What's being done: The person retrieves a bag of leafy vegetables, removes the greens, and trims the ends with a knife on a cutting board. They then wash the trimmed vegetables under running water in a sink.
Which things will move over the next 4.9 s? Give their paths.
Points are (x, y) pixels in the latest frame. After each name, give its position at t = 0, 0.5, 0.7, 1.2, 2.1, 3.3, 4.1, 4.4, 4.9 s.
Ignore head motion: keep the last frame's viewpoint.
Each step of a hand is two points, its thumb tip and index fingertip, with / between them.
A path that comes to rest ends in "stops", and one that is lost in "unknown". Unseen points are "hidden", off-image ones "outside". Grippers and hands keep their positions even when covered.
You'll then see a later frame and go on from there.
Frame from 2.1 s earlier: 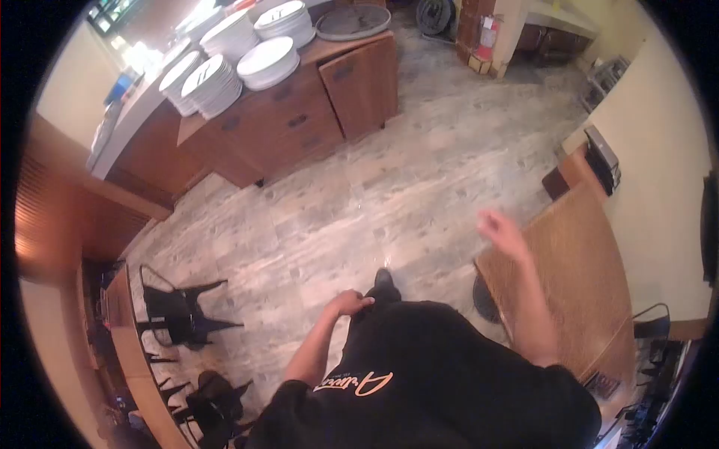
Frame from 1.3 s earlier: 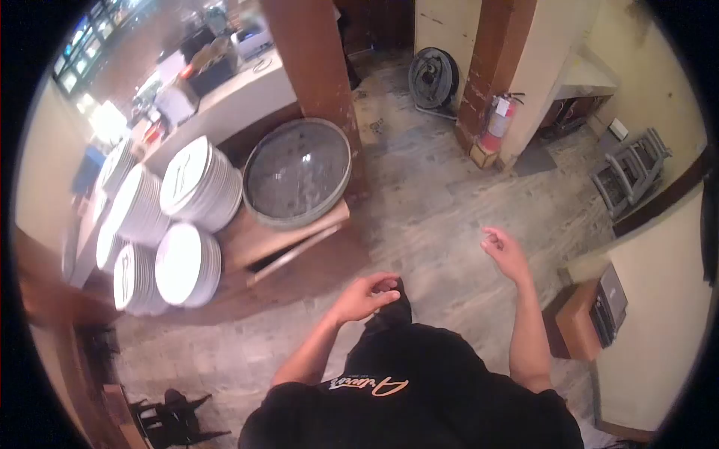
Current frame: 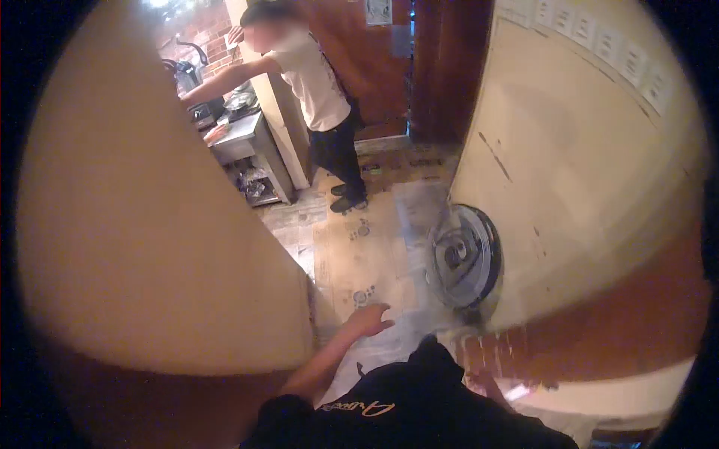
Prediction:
brown wooden door with window: (373, 67) (373, 67) (373, 67) (373, 67) (326, 37) (323, 28) (316, 32) (317, 25) (350, 36)
left hand: (390, 325)/(385, 307) (380, 212)/(371, 207) (366, 193)/(358, 193) (356, 153)/(353, 156) (350, 98)/(349, 104) (343, 34)/(337, 29) (328, 38)/(324, 34) (340, 41)/(335, 43) (358, 54)/(360, 58)
right hand: (468, 373)/(464, 370) (442, 173)/(441, 173) (422, 139)/(421, 138) (424, 90)/(423, 90) (350, 32)/(349, 26) (346, 12)/(346, 9) (328, 20)/(324, 21) (334, 18)/(326, 17) (345, 27)/(342, 28)

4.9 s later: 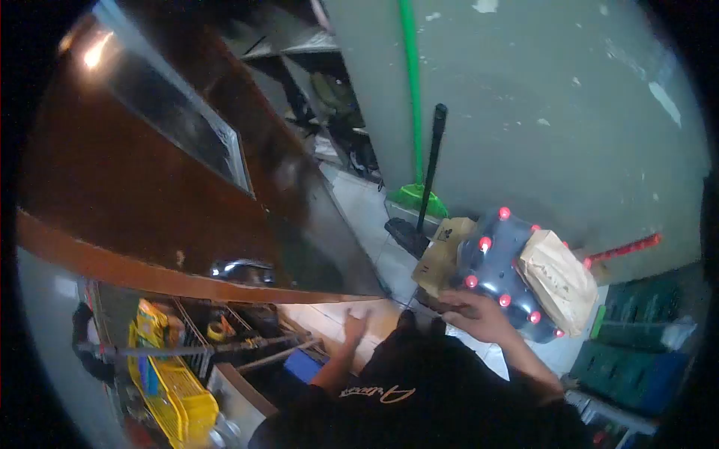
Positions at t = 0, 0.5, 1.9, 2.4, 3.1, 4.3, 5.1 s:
brown wooden door with window: (208, 191) (214, 205) (379, 125) (379, 125) hidden hidden hidden
brown paper bag: (557, 281) (554, 268) (650, 337) (667, 309) (663, 187) (624, 80) (577, 25)
left hand: (371, 314)/(349, 305) (282, 314)/(276, 312) (657, 327)/(660, 325) (675, 299)/(672, 300) (647, 238)/(639, 231) (623, 103)/(618, 101) (588, 69)/(584, 70)
right hand: (446, 319)/(441, 295) (542, 294)/(568, 252) (546, 430)/(546, 427) (677, 315)/(679, 309) (673, 186)/(672, 186) (630, 77)/(629, 75) (580, 19)/(579, 19)

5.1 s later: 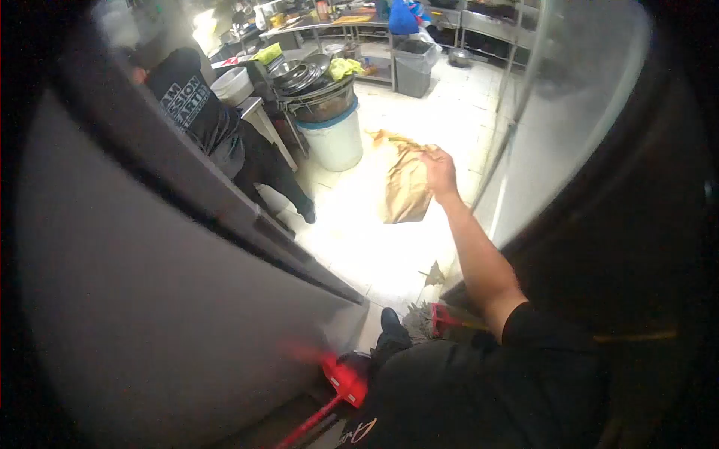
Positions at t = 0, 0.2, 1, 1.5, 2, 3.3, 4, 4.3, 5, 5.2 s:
brown paper bag: (404, 180) (413, 120) (400, 44) (443, 38) (443, 20) outside outside outside outside (353, 2)
bunch of leafy greens: hidden hidden hidden hidden hidden outside outside outside outside (354, 1)
left hand: (363, 364)/(358, 359) (354, 294)/(350, 289) (368, 155)/(366, 159) (437, 37)/(438, 32) (442, 20)/(442, 17) (450, 0)/outside outside outside outside (361, 2)/(360, 2)
right hand: (420, 153)/(418, 151) (432, 112)/(431, 113) (413, 39)/(413, 40) (448, 39)/(447, 38) (450, 21)/(449, 21) outside outside outside outside (348, 1)/(341, 1)

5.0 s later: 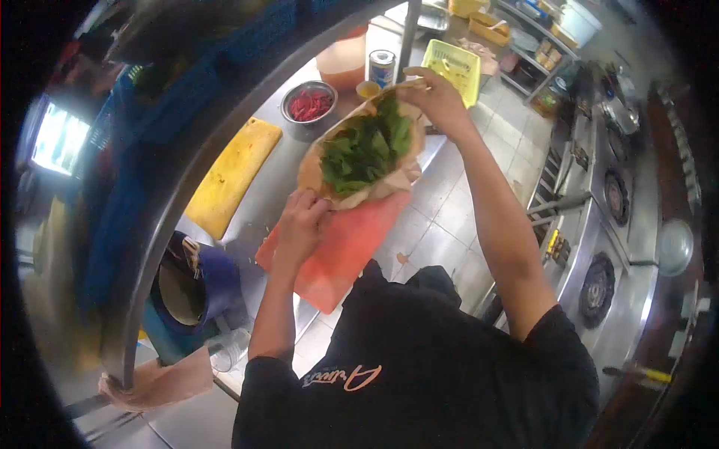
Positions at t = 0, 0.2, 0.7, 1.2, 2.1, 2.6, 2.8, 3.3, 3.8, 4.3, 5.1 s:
brown paper bag: (362, 152) (337, 163) (324, 167) (325, 169) (329, 170) (319, 162) (313, 164) (312, 175) (283, 143) (295, 153) (295, 153)
bunch of leafy greens: (364, 148) (309, 160) (311, 146) (321, 163) (319, 167) (312, 176) (297, 181) (304, 191) (259, 215) (320, 234) (322, 242)
long knife with dark handle: (401, 133) (401, 133) (401, 133) (401, 133) (401, 133) (401, 133) (401, 133) (401, 133) (401, 133) (392, 135) (391, 196)
left hand: (328, 219)/(326, 213) (321, 203)/(312, 197) (358, 159)/(342, 151) (366, 195)/(363, 191) (348, 180)/(352, 147) (339, 174)/(328, 162) (320, 178)/(304, 165) (338, 181)/(325, 166) (301, 191)/(261, 167) (338, 221)/(314, 206) (366, 224)/(350, 217)
right hand: (408, 97)/(412, 80) (381, 136)/(381, 108) (350, 135)/(353, 127) (347, 137)/(349, 136) (376, 189)/(374, 150) (377, 182)/(372, 151) (363, 172)/(356, 141) (368, 172)/(360, 150) (328, 134)/(327, 121) (420, 138)/(409, 127) (442, 209)/(436, 201)

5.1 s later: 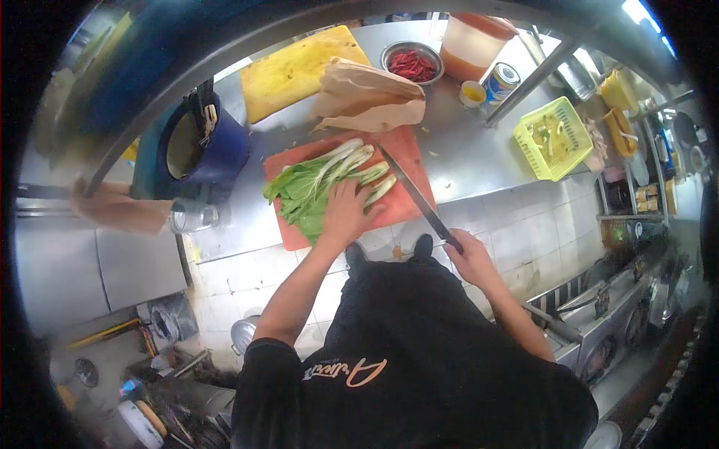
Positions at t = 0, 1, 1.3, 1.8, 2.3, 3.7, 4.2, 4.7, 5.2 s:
bunch of leafy greens: (326, 189) (327, 192) (325, 197) (328, 200) (335, 205) (321, 204) (319, 203) (319, 205) (325, 206)
long knife with dark handle: (418, 198) (405, 194) (415, 190) (408, 175) (400, 173) (389, 192) (378, 184) (376, 178) hidden
pale trimmed stem ends: hidden hidden hidden hidden hidden hidden hidden (372, 161) (385, 138)
left hand: (375, 203)/(366, 187) (364, 189)/(342, 143) (368, 198)/(340, 156) (361, 197)/(343, 160) (335, 174)/(326, 162) (360, 200)/(347, 169) (356, 196)/(345, 163) (356, 205)/(345, 166) (350, 214)/(319, 181)
right hand: (449, 246)/(450, 235) (434, 239)/(435, 225) (439, 230)/(440, 215) (437, 219)/(437, 208) (430, 217)/(428, 200) (419, 231)/(424, 218) (400, 210)/(404, 202) (390, 199)/(393, 188) (390, 201)/(388, 175)

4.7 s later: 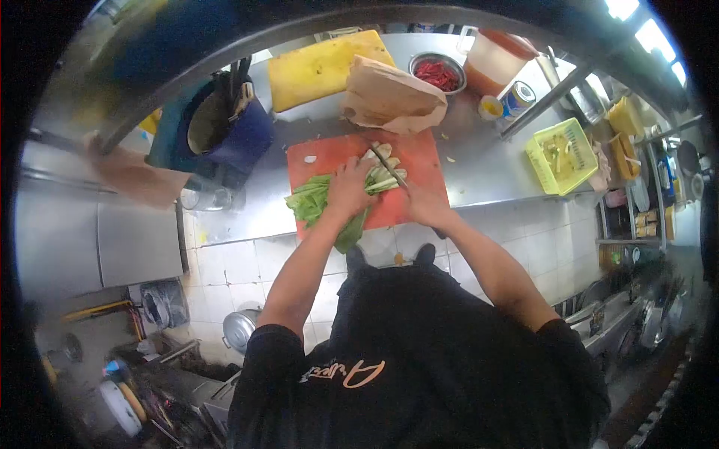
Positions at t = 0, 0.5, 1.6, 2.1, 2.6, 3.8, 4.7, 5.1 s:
bunch of leafy greens: (339, 195) (346, 198) (193, 300) (127, 249) (109, 198) (159, 58) outside outside
pale trimmed stem ends: (392, 161) (408, 140) (408, 140) hidden hidden hidden hidden hidden
left hand: (376, 199)/(369, 161) (369, 208)/(342, 173) (196, 307)/(182, 298) (131, 291)/(132, 287) (121, 253)/(122, 252) (147, 110)/(148, 112) (179, 55)/(179, 56) (206, 11)/(208, 11)
right hand: (408, 198)/(411, 188) (410, 198)/(410, 173) (189, 296)/(187, 297) (123, 246)/(124, 250) (107, 192)/(107, 194) (160, 53)/(161, 54) outside outside

